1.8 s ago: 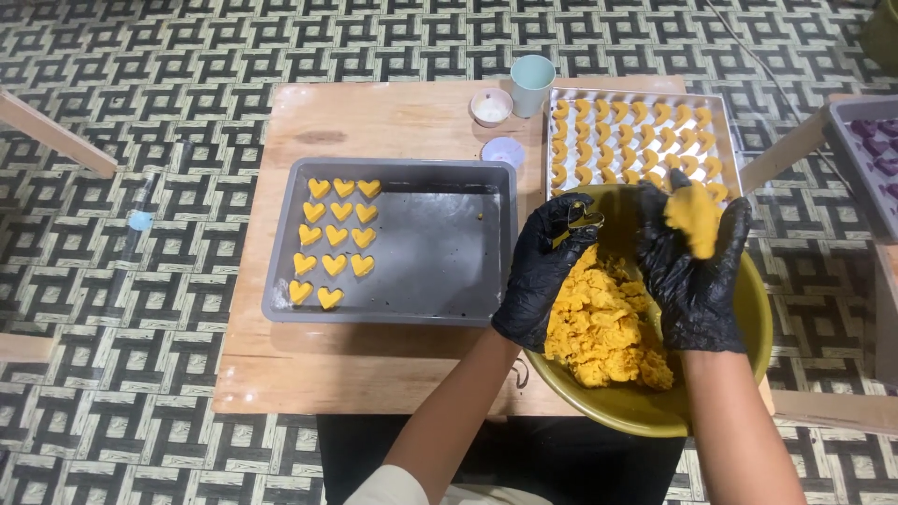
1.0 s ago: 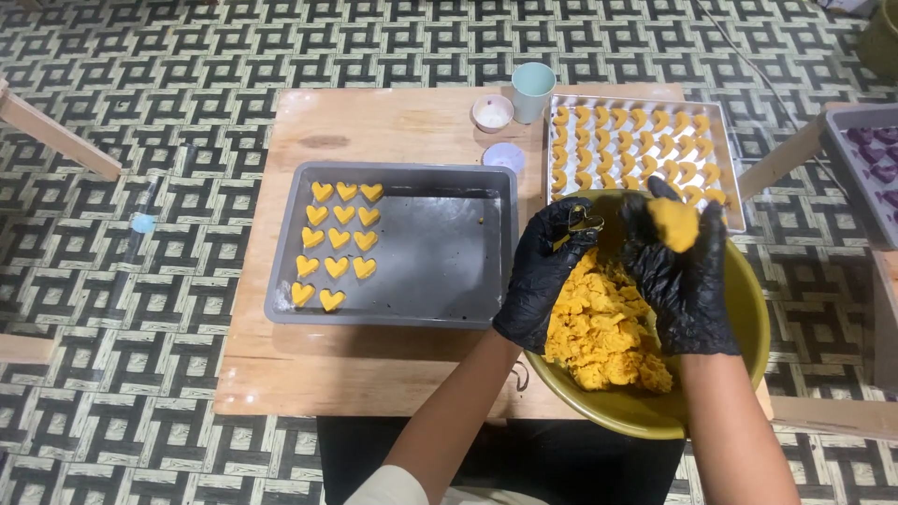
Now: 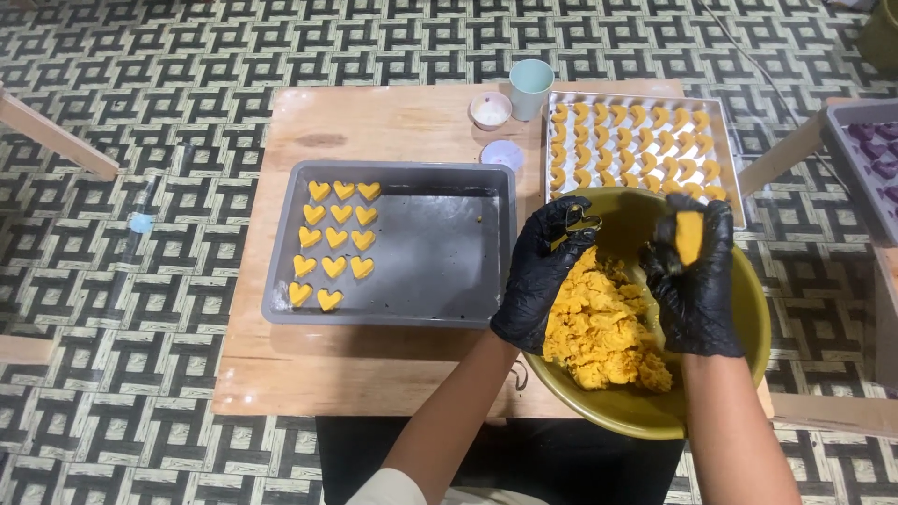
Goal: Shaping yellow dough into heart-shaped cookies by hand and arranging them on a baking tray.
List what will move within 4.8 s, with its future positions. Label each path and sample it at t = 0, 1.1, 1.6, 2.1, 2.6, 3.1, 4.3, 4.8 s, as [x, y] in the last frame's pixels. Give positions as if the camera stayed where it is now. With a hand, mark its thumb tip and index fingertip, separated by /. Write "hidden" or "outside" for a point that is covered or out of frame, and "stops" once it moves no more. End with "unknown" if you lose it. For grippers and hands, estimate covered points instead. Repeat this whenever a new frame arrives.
piece of yellow dough: [689, 236] [636, 237] [669, 244] [628, 219] [656, 243] [644, 221] [643, 229] [648, 236]
right hand: [718, 202]/[671, 199] [652, 211]/[632, 216] [688, 208]/[659, 205] [674, 214]/[651, 201] [660, 206]/[638, 212] [627, 219]/[640, 202] [650, 210]/[644, 190] [680, 205]/[638, 216]

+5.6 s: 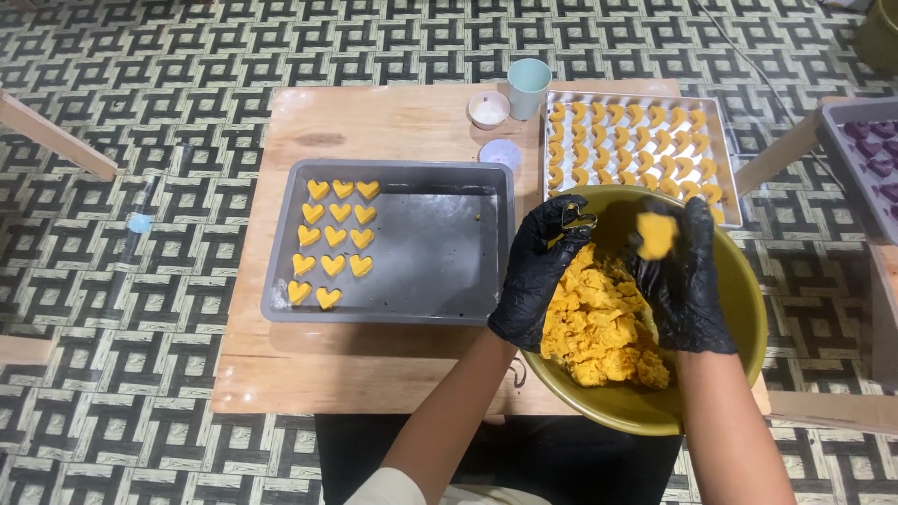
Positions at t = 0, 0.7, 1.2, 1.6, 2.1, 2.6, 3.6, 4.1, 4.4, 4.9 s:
piece of yellow dough: [655, 234] [673, 246] [661, 231] [636, 230] [655, 253] [664, 214] [649, 243] [634, 224] [639, 223] [633, 218]
right hand: [684, 207]/[661, 218] [704, 206]/[654, 220] [690, 203]/[654, 198] [670, 208]/[640, 209] [672, 203]/[633, 220] [688, 205]/[655, 192] [664, 209]/[640, 221] [643, 211]/[637, 202] [631, 216]/[635, 207] [627, 214]/[634, 202]

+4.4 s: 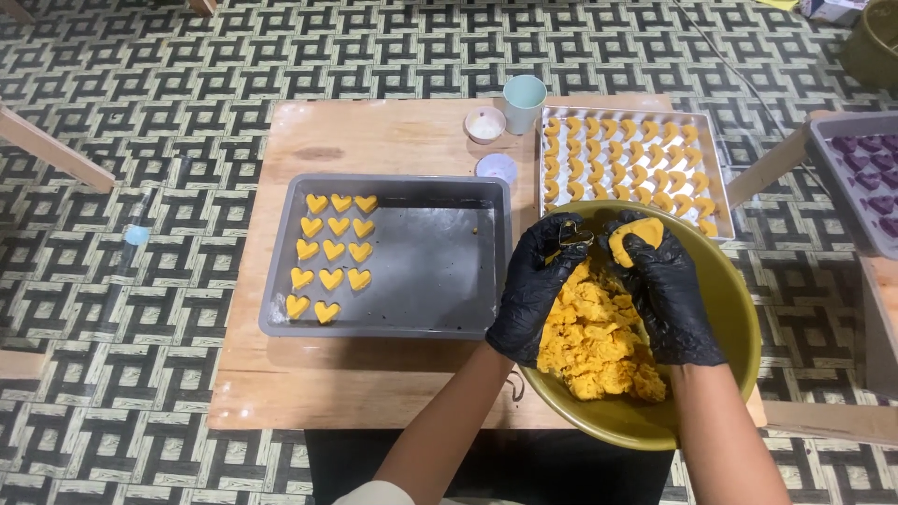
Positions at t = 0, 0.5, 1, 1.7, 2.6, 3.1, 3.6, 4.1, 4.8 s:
piece of yellow dough: [636, 237] [629, 232] [625, 234] [617, 251] [601, 246] [599, 246] [601, 243] [607, 243] [602, 250]
metal heart-shaped cookie cutter: [574, 237] [574, 235] [574, 236] [586, 243] hidden hidden hidden hidden [602, 253]
left hand: [589, 242]/[575, 211] [587, 243]/[572, 212] [587, 243]/[571, 213] [605, 255]/[590, 217] [612, 258]/[603, 220] [604, 256]/[600, 220] [605, 251]/[600, 217] [609, 252]/[605, 218] [611, 258]/[606, 214]
right hand: [628, 231]/[631, 221] [624, 229]/[630, 216] [612, 238]/[622, 224] [608, 236]/[610, 236] [643, 225]/[626, 221] [641, 223]/[619, 218] [649, 221]/[616, 214] [647, 228]/[619, 219] [627, 228]/[610, 228]

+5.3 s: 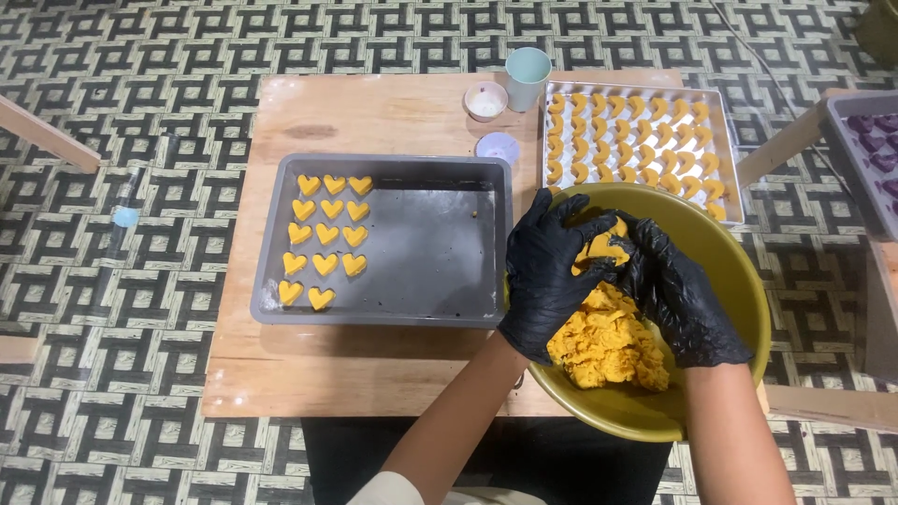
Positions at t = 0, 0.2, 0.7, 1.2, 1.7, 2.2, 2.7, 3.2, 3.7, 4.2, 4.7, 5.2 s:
left hand: [618, 256]/[613, 209] [624, 249]/[606, 214] [618, 256]/[604, 206] [614, 264]/[614, 218] [615, 262]/[619, 221] [606, 251]/[595, 203] [603, 248]/[595, 210] [606, 262]/[617, 221] [618, 263]/[616, 222] [619, 259]/[616, 219] stops
right hand: [642, 209]/[628, 214] [678, 236]/[643, 215] [614, 234]/[613, 224] [600, 243]/[600, 228] [608, 239]/[610, 227] [574, 281]/[580, 265] [641, 241]/[642, 225] [618, 252]/[610, 218] [599, 246]/[597, 229] [582, 247]/[582, 229] [599, 236]/[595, 223] [584, 240]/[584, 224]

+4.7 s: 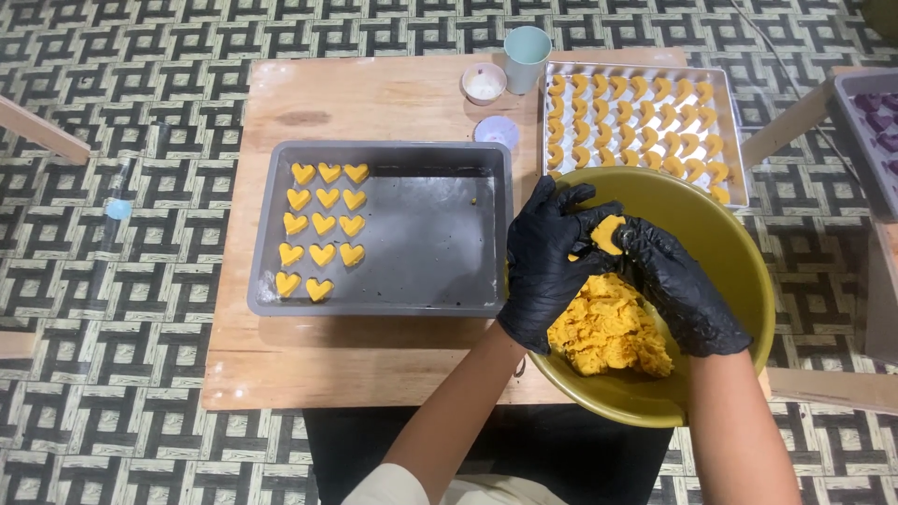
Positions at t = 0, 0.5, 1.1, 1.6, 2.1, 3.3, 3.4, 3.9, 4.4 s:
left hand: [626, 251]/[618, 200] [625, 252]/[619, 200] [623, 253]/[621, 209] [623, 255]/[619, 210] [615, 242]/[597, 194] [615, 254]/[616, 208] [617, 254]/[617, 209] [618, 244]/[613, 200] [625, 257]/[622, 206]
right hand: [604, 222]/[599, 208] [588, 226]/[588, 210] [600, 211]/[580, 219] [611, 204]/[601, 202] [588, 245]/[610, 206] [603, 232]/[607, 224] [621, 221]/[615, 221] [581, 233]/[589, 218] [595, 217]/[598, 219]

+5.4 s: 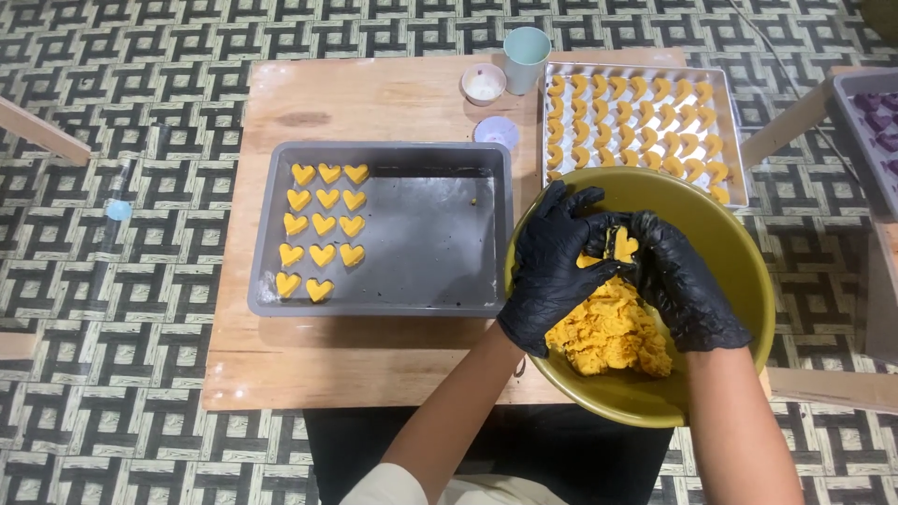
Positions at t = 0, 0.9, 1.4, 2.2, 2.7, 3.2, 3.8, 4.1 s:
piece of yellow dough: [624, 245] [611, 231] [603, 232] [594, 232] [612, 223] [620, 221] [610, 226] [612, 233]
metal heart-shaped cookie cutter: [620, 245] [606, 233] [600, 234] [594, 234] [610, 226] [617, 223] [609, 229] [607, 234]
left hand: [630, 265]/[624, 210] [623, 247]/[609, 198] [620, 240]/[593, 204] [616, 242]/[594, 204] [619, 244]/[605, 199] [615, 239]/[599, 199] [618, 245]/[599, 193] [620, 251]/[600, 198]
right hand: [614, 208]/[614, 205] [598, 202]/[603, 200] [639, 221]/[626, 198] [603, 242]/[607, 220] [631, 218]/[621, 212] [624, 227]/[632, 203] [618, 230]/[627, 204] [620, 230]/[619, 206]

